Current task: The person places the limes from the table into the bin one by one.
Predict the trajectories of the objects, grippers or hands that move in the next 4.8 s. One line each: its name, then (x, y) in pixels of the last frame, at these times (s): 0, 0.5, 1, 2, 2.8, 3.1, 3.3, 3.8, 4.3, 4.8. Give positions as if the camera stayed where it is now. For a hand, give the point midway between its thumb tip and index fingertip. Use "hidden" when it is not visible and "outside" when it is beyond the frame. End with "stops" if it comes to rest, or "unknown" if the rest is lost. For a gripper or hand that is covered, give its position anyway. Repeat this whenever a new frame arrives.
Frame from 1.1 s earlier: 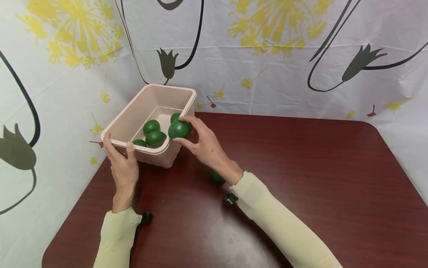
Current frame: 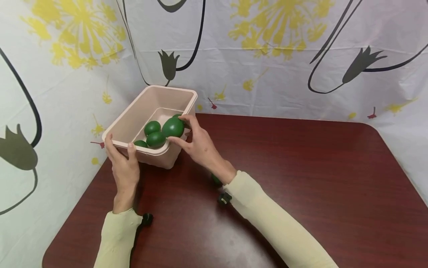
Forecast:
green lime: (173, 128) (171, 125) (153, 146) hidden hidden hidden hidden hidden hidden hidden
green lime: (216, 179) (216, 179) (216, 179) (216, 179) (216, 179) (216, 179) (216, 179) (216, 179) (216, 179) (225, 170)
right hand: (177, 129) (177, 127) (177, 131) (199, 139) (214, 147) (217, 150) (217, 152) (219, 162) (221, 167) (224, 171)

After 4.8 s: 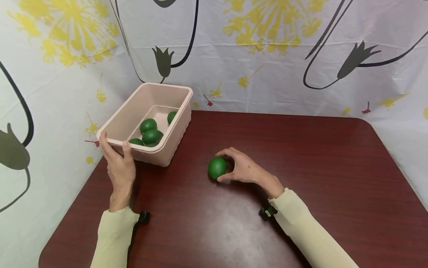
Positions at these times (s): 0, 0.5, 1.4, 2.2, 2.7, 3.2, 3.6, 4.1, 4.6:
green lime: (217, 168) (217, 168) (218, 161) (217, 148) (214, 144) (210, 140) (208, 137) (203, 136) (201, 134)
right hand: (221, 168) (217, 168) (218, 161) (218, 147) (215, 144) (212, 140) (210, 137) (206, 134) (203, 133)

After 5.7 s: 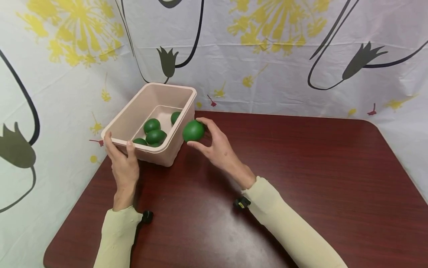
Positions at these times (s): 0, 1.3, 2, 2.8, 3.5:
green lime: (193, 132) (177, 131) (170, 129) hidden hidden
right hand: (196, 131) (180, 131) (172, 130) (170, 132) (184, 136)

